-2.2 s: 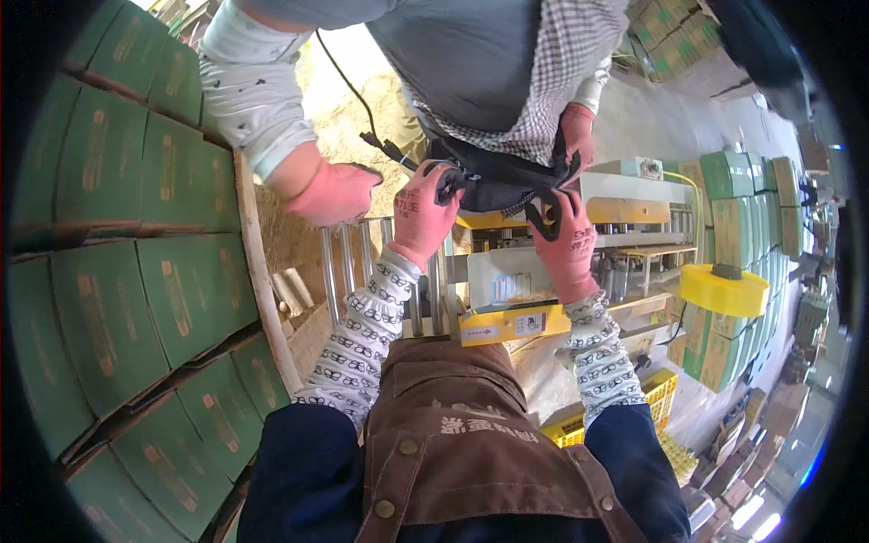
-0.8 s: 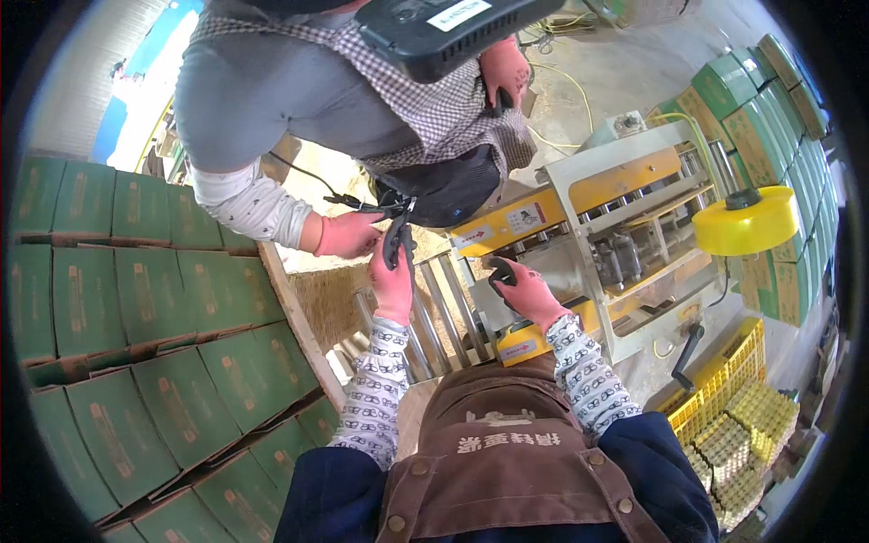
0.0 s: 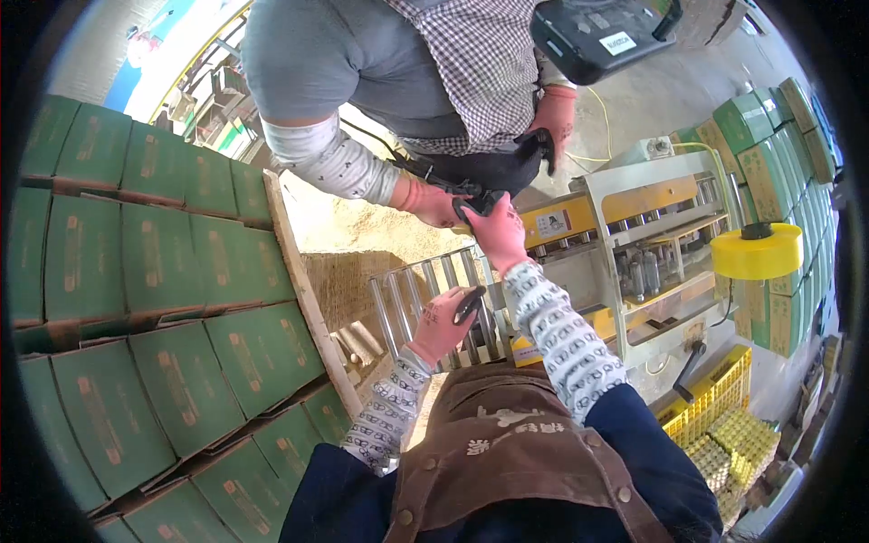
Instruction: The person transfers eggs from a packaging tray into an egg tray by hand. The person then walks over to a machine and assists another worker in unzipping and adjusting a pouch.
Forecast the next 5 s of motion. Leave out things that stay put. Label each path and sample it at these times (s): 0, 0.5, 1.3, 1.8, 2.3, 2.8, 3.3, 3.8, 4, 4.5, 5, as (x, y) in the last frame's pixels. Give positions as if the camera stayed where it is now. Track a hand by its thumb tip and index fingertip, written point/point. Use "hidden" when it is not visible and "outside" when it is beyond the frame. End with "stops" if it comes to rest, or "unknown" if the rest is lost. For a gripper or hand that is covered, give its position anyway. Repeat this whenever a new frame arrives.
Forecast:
black zippered waist pouch: (486, 172) (490, 170) (499, 177) (498, 178) (506, 175) (521, 175) (522, 174) (518, 162) stops
left hand: (476, 311)/(477, 291) (461, 238)/(456, 211) (463, 207)/(460, 191) (462, 211)/(462, 195) (487, 202)/(491, 179) (513, 184)/(509, 164) (523, 193)/(525, 156) (529, 195)/(530, 179) (526, 203)/(529, 188) stops
right hand: (471, 208)/(490, 196) (493, 209)/(495, 207) (530, 196)/(537, 182) (569, 146)/(576, 137) (556, 164)/(567, 150) (531, 213)/(541, 213) (536, 210)/(551, 204) (560, 149)/(568, 136) (551, 163)/(556, 150) (544, 142)/(552, 134) (544, 142)/(549, 130)

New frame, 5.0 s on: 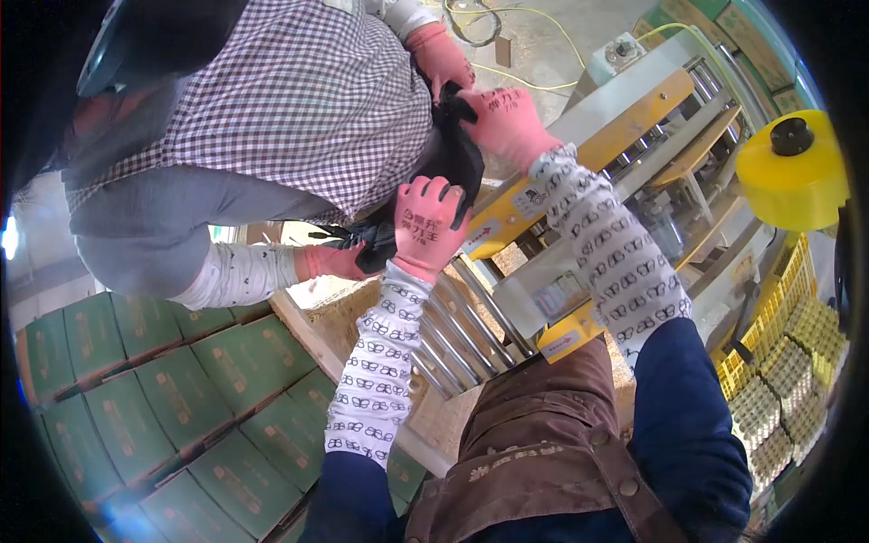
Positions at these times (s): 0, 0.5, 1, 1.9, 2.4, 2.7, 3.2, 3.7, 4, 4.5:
black zippered waist pouch: (449, 160) (444, 183) (423, 210) (406, 227) stops
left hand: (464, 211)/(458, 192) (436, 249)/(429, 225) (419, 282)/(401, 256) (391, 289)/(393, 274) (376, 318)/(382, 305) (391, 340)/(397, 327) (464, 342)/(466, 334) (515, 377)/(507, 364) (517, 378)/(504, 363) (475, 377)/(468, 366)
right hand: (462, 122)/(463, 103) (473, 231)/(487, 216) (454, 262)/(464, 244) (415, 268)/(433, 235) (380, 279)/(394, 252) (372, 288)/(389, 253) (430, 370)/(427, 348) (591, 341)/(592, 312) (477, 278)/(470, 237) (463, 261)/(423, 233)

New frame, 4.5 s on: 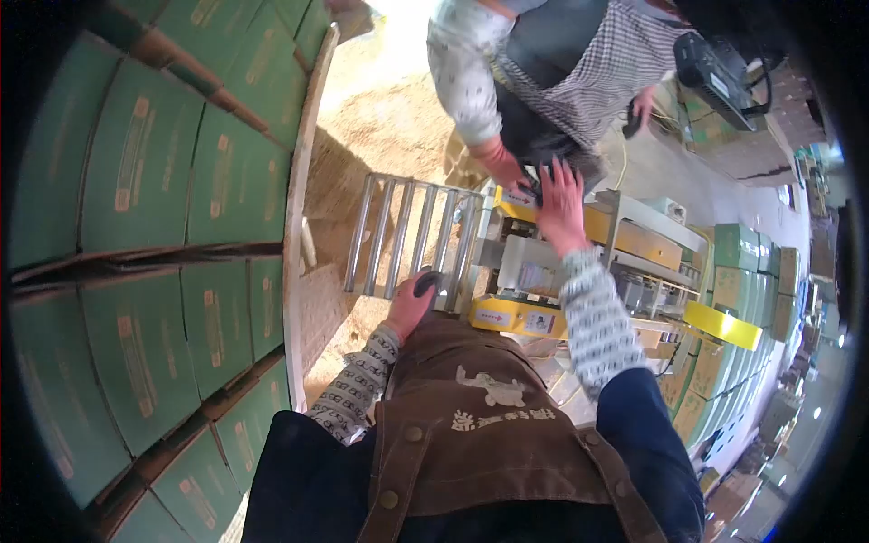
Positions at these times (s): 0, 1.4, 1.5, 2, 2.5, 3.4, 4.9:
black crank handle: hidden (615, 398) (614, 398) (623, 393) (618, 398) (638, 374) (618, 401)
left hand: (434, 285)/(431, 273) (591, 378)/(606, 355) (580, 372)/(587, 348) (582, 370)/(589, 353) (572, 368)/(580, 352) (569, 367)/(579, 351) (569, 381)/(583, 365)
right hand: (535, 198)/(542, 160) (609, 413)/(612, 417) (613, 418)/(616, 424) (609, 395)/(614, 395) (607, 420)/(611, 419) (661, 384)/(659, 392) (602, 415)/(607, 412)

